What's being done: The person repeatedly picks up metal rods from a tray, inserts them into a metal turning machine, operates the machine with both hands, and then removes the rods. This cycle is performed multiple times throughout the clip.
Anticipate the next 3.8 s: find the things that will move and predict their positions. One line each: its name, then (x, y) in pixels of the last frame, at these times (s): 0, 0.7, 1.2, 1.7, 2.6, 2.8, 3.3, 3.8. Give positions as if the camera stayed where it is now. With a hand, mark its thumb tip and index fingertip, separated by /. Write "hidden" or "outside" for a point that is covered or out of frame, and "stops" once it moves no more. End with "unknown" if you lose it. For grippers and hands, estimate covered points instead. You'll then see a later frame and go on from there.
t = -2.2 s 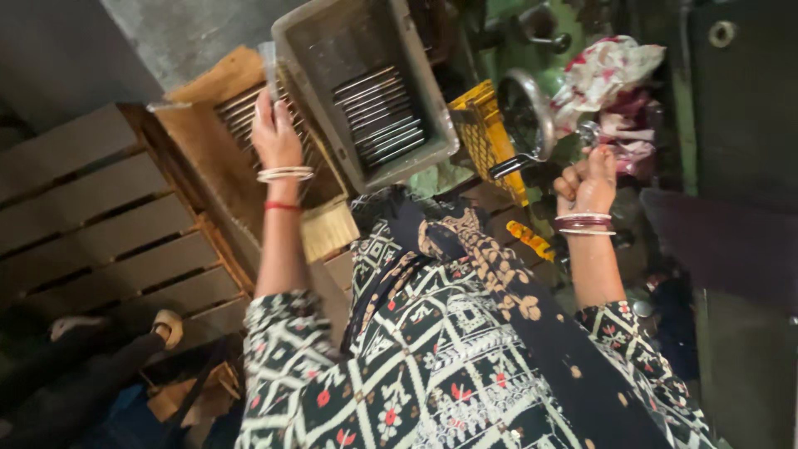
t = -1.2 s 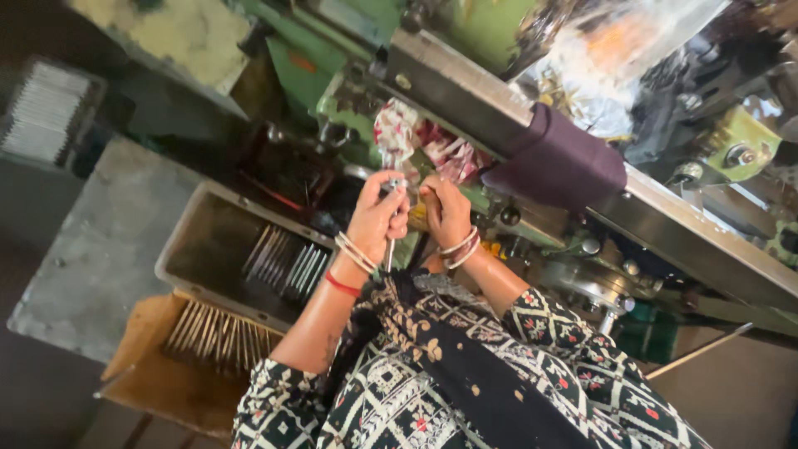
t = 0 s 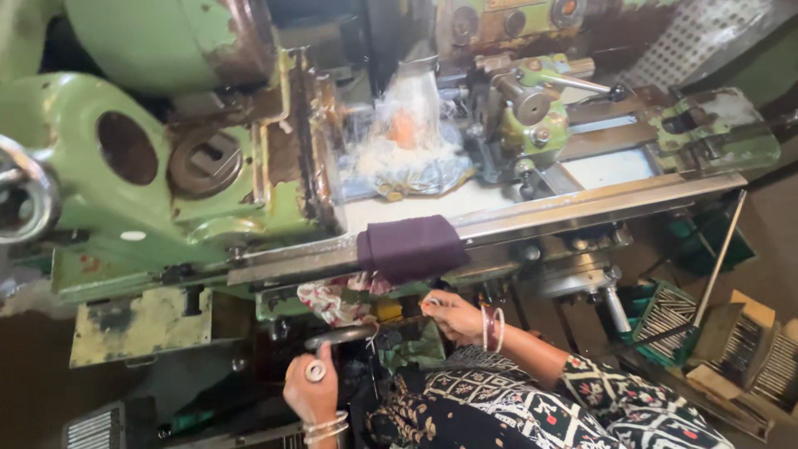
steel rod: (317, 369) (355, 308) (410, 233) (423, 115) (418, 114) stops
metal ring clamp (drive dog): (315, 370) (354, 314) (407, 247) (384, 102) stops
tailstock lever with black knob: (577, 84) (577, 84) (577, 84) (574, 80) (563, 84) stops
left hand: (328, 342)/(319, 367) (363, 282)/(353, 309) (420, 205)/(401, 226) (403, 79)/(407, 86) (388, 88)/(392, 97) stops
right hand: (425, 308)/(428, 313) (565, 205)/(557, 204) (650, 164)/(652, 162) (633, 72)/(630, 64) (600, 102)/(597, 92) stops

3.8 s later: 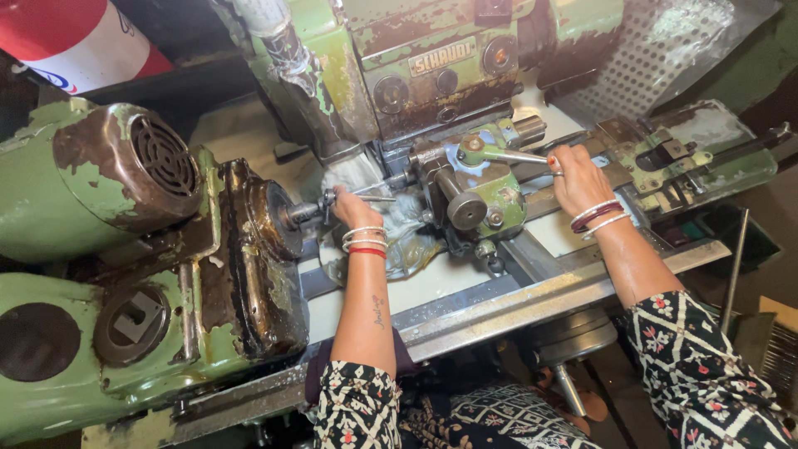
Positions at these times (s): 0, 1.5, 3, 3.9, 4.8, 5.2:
steel rod: (370, 198) (375, 196) (364, 188) (353, 189) hidden hidden
steel rod: (372, 186) (365, 218) (358, 216) hidden outside outside
metal ring clamp (drive dog): hidden hidden hidden hidden (323, 406) outside
left hand: (334, 181)/(342, 182) (339, 177)/(346, 190) (320, 180)/(334, 176) (409, 196)/(398, 191) (316, 429)/(292, 429) outside
right hand: (559, 166)/(554, 159) (565, 153)/(562, 147) (554, 177)/(558, 173) (657, 258)/(661, 244) (355, 371)/(356, 378) (302, 420)/(312, 429)

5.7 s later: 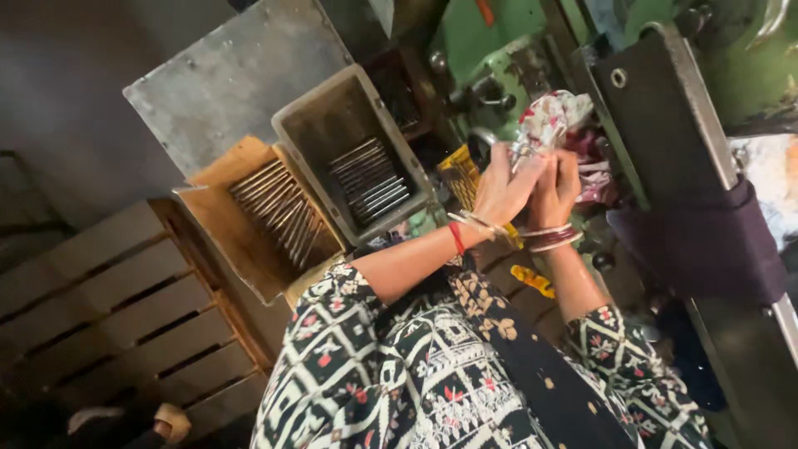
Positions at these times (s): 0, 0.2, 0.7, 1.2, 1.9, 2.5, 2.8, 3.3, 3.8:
steel rod: (514, 156) (443, 165) hidden hidden hidden hidden hidden hidden hidden
steel rod: hidden hidden hidden hidden (426, 87) (534, 202) (547, 209) (601, 219) (597, 227)
metal ring clamp (drive dog): (529, 152) (577, 172) (609, 199) (581, 168) (543, 136) (567, 176) (586, 185) (589, 214) (592, 228)
left hand: (537, 160)/(518, 151) (457, 177)/(443, 172) (310, 186)/(309, 183) (308, 233)/(299, 225) (440, 64)/(439, 78) (570, 189)/(581, 170) (585, 191)/(592, 181) (615, 226)/(607, 214) (620, 231)/(594, 218)
right hand: (552, 159)/(545, 161) (586, 187)/(582, 192) (615, 215)/(601, 220) (592, 181)/(581, 192) (549, 142)/(539, 153) (567, 189)/(556, 191) (603, 205)/(588, 207) (589, 221)/(559, 228) (571, 235)/(561, 245)

